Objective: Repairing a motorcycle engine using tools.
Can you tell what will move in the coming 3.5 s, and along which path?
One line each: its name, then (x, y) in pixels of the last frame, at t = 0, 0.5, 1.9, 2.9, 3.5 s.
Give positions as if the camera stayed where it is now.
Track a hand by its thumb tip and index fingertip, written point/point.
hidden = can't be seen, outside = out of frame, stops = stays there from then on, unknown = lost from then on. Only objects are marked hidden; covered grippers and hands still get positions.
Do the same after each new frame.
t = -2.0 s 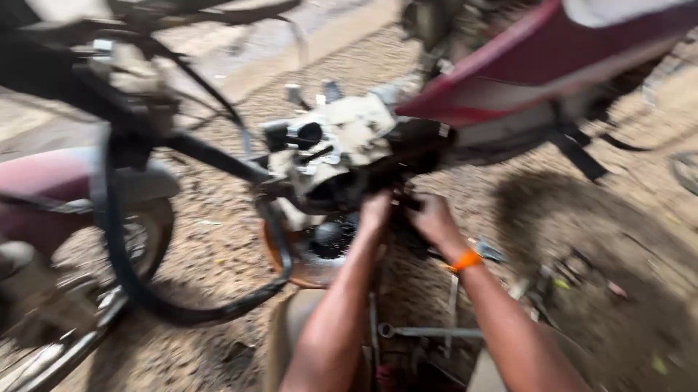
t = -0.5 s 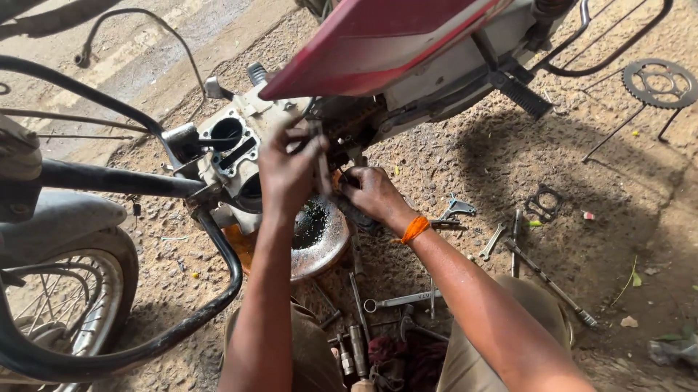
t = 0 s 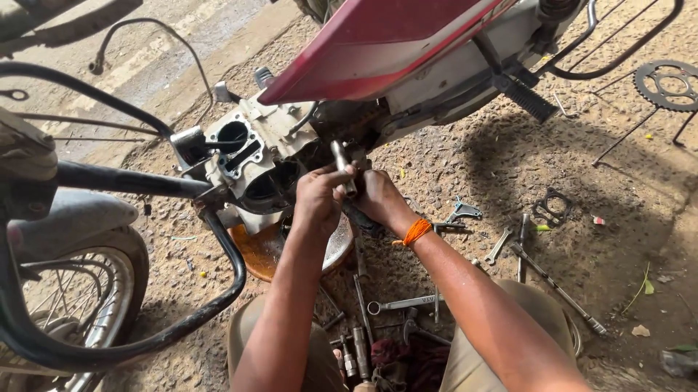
short steel T-handle wrench: (342, 169) (330, 159) (330, 156) stops
left hand: (349, 169)/(351, 167) (323, 153)/(338, 157) (319, 155)/(331, 156) (337, 168)/(338, 165) (339, 165)/(337, 164)
right hand: (346, 186)/(351, 191) (348, 189)/(354, 192) (346, 180)/(351, 187) (352, 182)/(351, 181) (354, 175)/(350, 176)

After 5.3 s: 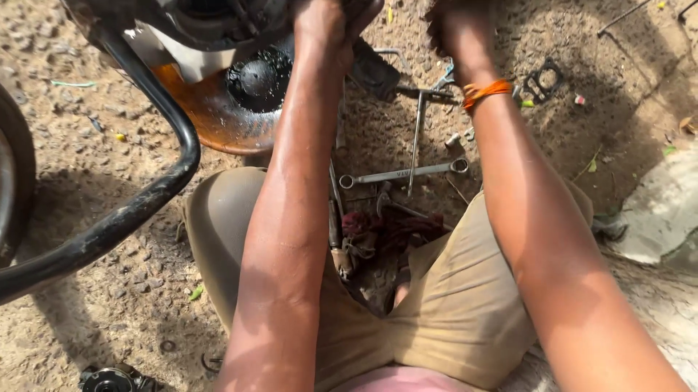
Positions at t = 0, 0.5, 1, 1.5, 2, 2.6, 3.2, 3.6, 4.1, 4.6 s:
cylindrical steel impact driver: (334, 223) (334, 223) (372, 175) (417, 117) (467, 20) outside outside outside outside outside
left hand: outside (351, 44)/(350, 59) unknown
right hand: (436, 50)/(430, 59) (351, 213)/(357, 210) (324, 219)/(337, 224) (431, 93)/(447, 104) outside outside outside outside outside outside

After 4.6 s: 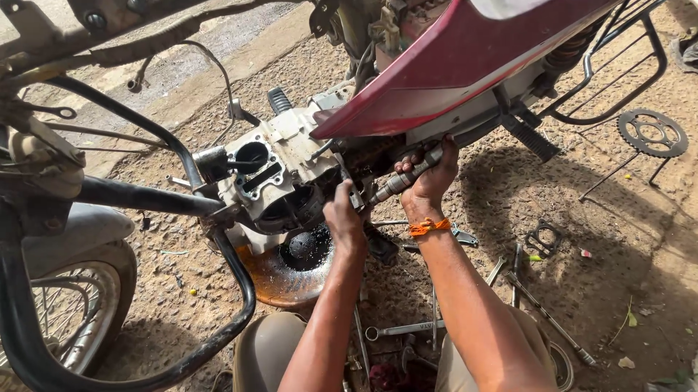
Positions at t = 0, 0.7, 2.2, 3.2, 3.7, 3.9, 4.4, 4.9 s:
short steel T-handle wrench: (351, 189) (354, 185) (339, 153) (337, 193) (336, 214) (387, 244) hidden hidden
cylindrical steel impact driver: (408, 176) (405, 165) (320, 168) (376, 266) (421, 281) (439, 283) (408, 334) (374, 391)
left hand: (337, 190)/(354, 190) (336, 171)/(356, 184) (342, 168)/(364, 169) (339, 178)/(359, 187) (358, 201)/(372, 224) (394, 220)/(402, 238) (412, 307)/(408, 302) (409, 308)/(410, 294)
right hand: (452, 138)/(432, 149) (448, 134)/(424, 148) (350, 180)/(352, 181) (478, 164)/(453, 177) (459, 195)/(449, 211) (455, 244)/(457, 247) (405, 348)/(409, 341) (403, 329)/(405, 321)

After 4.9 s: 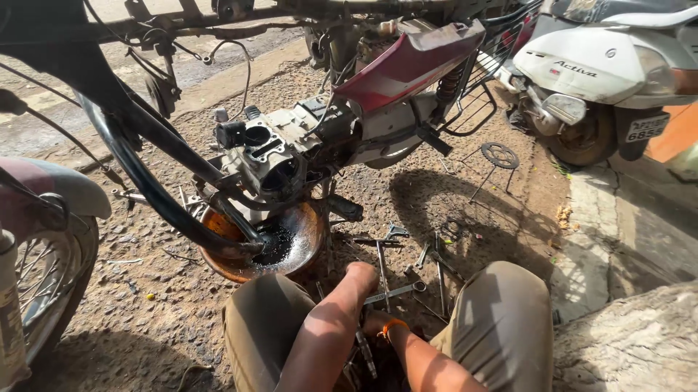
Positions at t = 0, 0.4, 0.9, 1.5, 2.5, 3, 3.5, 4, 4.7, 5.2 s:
dark red rag: (377, 344) (377, 344) (377, 344) (364, 303) stops
left hand: (371, 288)/(370, 280) (371, 278)/(367, 276) (359, 276)/(356, 278) (332, 314)/(331, 314) (342, 313)/(342, 315) (333, 343)/(333, 343) (336, 358)/(334, 355) (330, 368)/(324, 364) (339, 353)/(335, 345) (362, 266)/(358, 268)
right hand: (363, 328)/(363, 323) (357, 344)/(363, 344) (343, 381)/(340, 375) (347, 323)/(360, 316) (375, 317)/(380, 319) (358, 319)/(362, 320) (338, 329)/(343, 335) (339, 328)/(342, 332) (339, 340)/(343, 339) (343, 342)/(339, 335)

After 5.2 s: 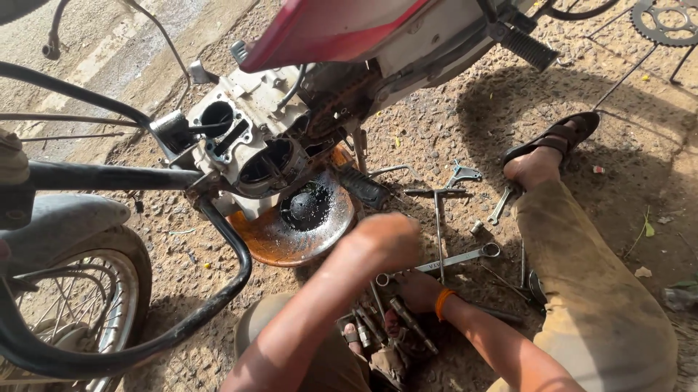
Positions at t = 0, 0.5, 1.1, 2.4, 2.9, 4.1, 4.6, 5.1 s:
long thin bolt: hidden hidden (352, 125) hidden (377, 246) stops
left hand: (407, 250)/(402, 249) (358, 183)/(351, 191) (349, 138)/(353, 151) (341, 118)/(354, 118) (342, 117)/(356, 114) (345, 125)/(345, 139) unknown
right hand: (404, 298)/(400, 288) (405, 251)/(411, 251) (372, 129)/(367, 133) (420, 218)/(422, 222) (401, 265)/(404, 259) (492, 268)/(513, 262) (448, 264)/(464, 257) (344, 296)/(346, 296)

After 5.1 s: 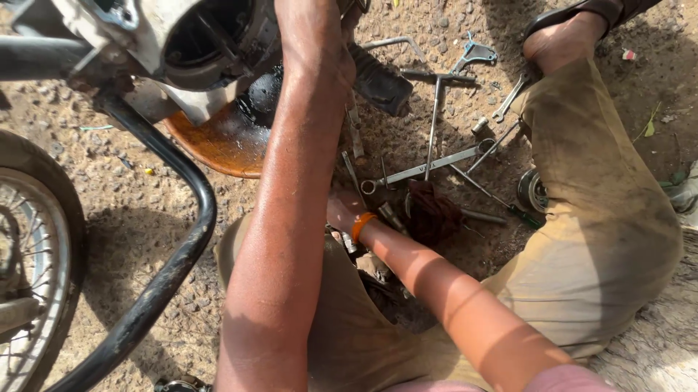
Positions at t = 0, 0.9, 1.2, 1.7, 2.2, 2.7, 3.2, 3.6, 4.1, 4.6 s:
short steel T-handle wrench: hidden (463, 58) outside outside outside outside outside outside (397, 2) outside
right hand: (327, 199)/(328, 197) (460, 88)/(459, 71) (407, 21)/outside (400, 21)/outside (388, 15)/outside (385, 10)/outside (391, 10)/outside (397, 22)/outside (399, 39)/(408, 8) (386, 14)/outside

